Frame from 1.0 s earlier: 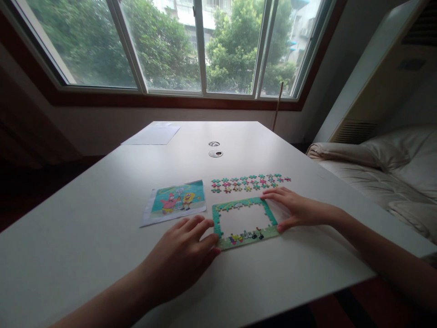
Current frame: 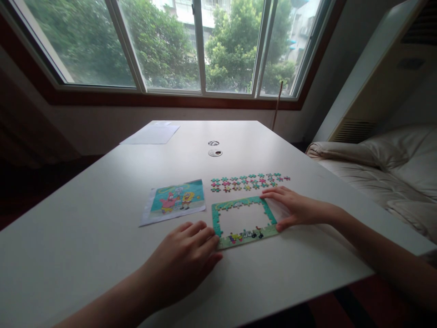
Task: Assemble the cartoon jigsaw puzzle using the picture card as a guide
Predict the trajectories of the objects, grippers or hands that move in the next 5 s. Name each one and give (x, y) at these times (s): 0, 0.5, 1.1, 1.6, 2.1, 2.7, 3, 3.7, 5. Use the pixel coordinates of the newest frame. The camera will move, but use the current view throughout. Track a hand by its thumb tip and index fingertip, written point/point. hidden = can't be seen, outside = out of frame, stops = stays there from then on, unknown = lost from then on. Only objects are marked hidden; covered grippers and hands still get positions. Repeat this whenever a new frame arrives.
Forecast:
pink and teal puzzle piece: (279, 179) (279, 179) (279, 179) (279, 179) (279, 179) (279, 179) (279, 179) (282, 180) (226, 216)
left hand: (218, 251)/(219, 249) (213, 243)/(220, 227) (213, 243)/(219, 228) (212, 242)/(220, 228) (212, 242)/(220, 228) (212, 243)/(220, 228) (212, 242)/(220, 228) (212, 243)/(220, 227) (210, 238)/(217, 229)

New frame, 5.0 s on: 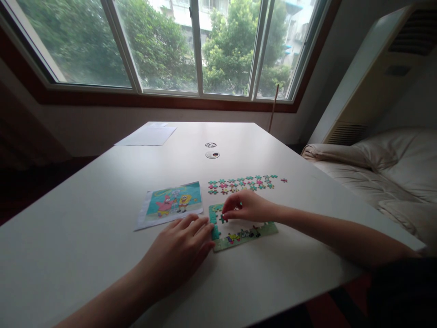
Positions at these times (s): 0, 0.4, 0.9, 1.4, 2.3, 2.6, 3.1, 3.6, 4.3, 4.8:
left hand: (208, 240)/(214, 231) (209, 242)/(213, 233) (208, 242)/(213, 234) (209, 242)/(217, 226) (209, 242)/(219, 226) (209, 244)/(218, 232) (211, 247)/(219, 241) stops
right hand: (225, 220)/(223, 218) (221, 221)/(219, 221) (220, 221)/(220, 219) (238, 225)/(230, 224) (235, 225)/(225, 225) (238, 225)/(226, 225) (238, 232)/(226, 225) (239, 233)/(228, 225) (273, 177)/(269, 180) (278, 185)/(274, 181)

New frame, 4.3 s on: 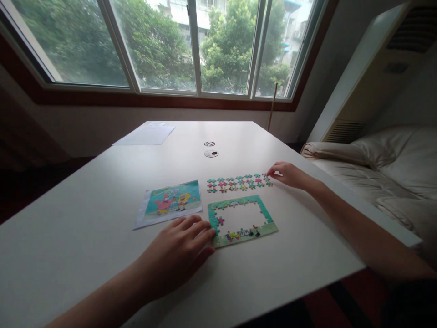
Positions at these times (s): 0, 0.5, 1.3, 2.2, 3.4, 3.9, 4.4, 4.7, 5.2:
pale blue-green puzzle piece: (266, 179) (266, 179) (273, 184) (245, 213) (240, 225) stops
right hand: (271, 175)/(268, 178) (277, 182)/(272, 179) (277, 186)/(274, 185) (246, 215)/(243, 213) (237, 228)/(240, 224) (251, 199)/(251, 201) (286, 177)/(285, 177) (284, 179)/(283, 179) (282, 179)/(281, 179)

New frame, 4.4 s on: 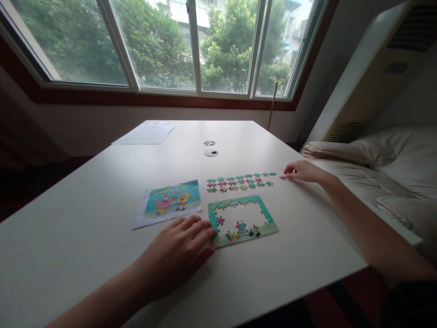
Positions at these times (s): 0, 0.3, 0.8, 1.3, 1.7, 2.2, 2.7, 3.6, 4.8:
dark pink puzzle piece: (283, 177) (281, 178) (280, 178) (277, 178) (273, 178) (273, 178) (272, 179) (272, 178) hidden
right hand: (286, 176)/(285, 176) (284, 179)/(283, 178) (282, 179)/(281, 179) (279, 179)/(278, 179) (275, 178)/(275, 178) (273, 176)/(272, 177) (279, 172)/(277, 173) (273, 178)/(273, 178) (237, 185)/(235, 182)

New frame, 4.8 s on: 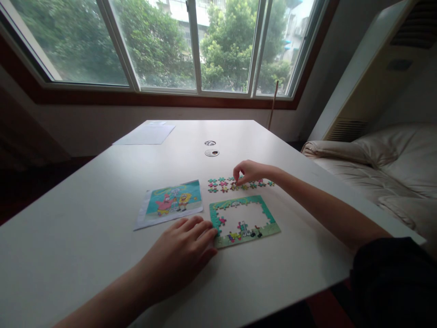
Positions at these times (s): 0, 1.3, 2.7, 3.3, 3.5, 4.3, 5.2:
pink and blue patterned puzzle piece: (236, 183) (240, 215) (241, 219) stops
teal puzzle piece: (267, 174) (267, 174) (267, 174) (267, 174) (267, 174) (266, 174) (233, 202)
left hand: (211, 247)/(218, 238) (249, 271)/(249, 255) (245, 277)/(251, 261) (246, 278)/(251, 260) (245, 279)/(251, 260) (247, 274)/(252, 261) (232, 205)/(231, 214)
right hand: (238, 185)/(237, 182) (239, 212)/(235, 214) (284, 180)/(282, 181) (273, 180)/(271, 182) (279, 174)/(278, 176) (267, 176)/(266, 173) (237, 205)/(237, 202)

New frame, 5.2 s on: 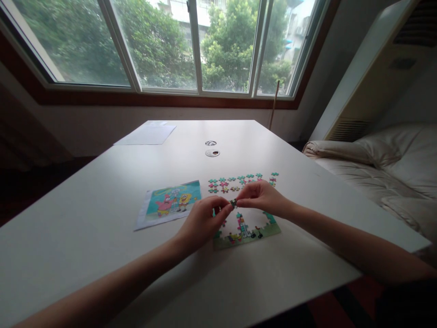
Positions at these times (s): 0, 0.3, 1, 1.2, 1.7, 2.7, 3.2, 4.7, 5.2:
teal puzzle piece: (234, 203) (234, 203) (238, 210) stops
left hand: (232, 206)/(231, 215) (231, 204)/(231, 215) (228, 218)/(233, 214) (230, 219)/(236, 214) (232, 219)/(238, 214) (230, 220)/(237, 214) (231, 220)/(238, 214) (210, 238)/(221, 230) (211, 238)/(220, 229)
right hand: (238, 206)/(237, 203) (241, 205)/(240, 206) (244, 210)/(243, 211) (242, 209)/(243, 210) (244, 208)/(243, 210) (243, 219)/(241, 213) (243, 218)/(241, 215) (273, 177)/(272, 178) (260, 181)/(258, 180)

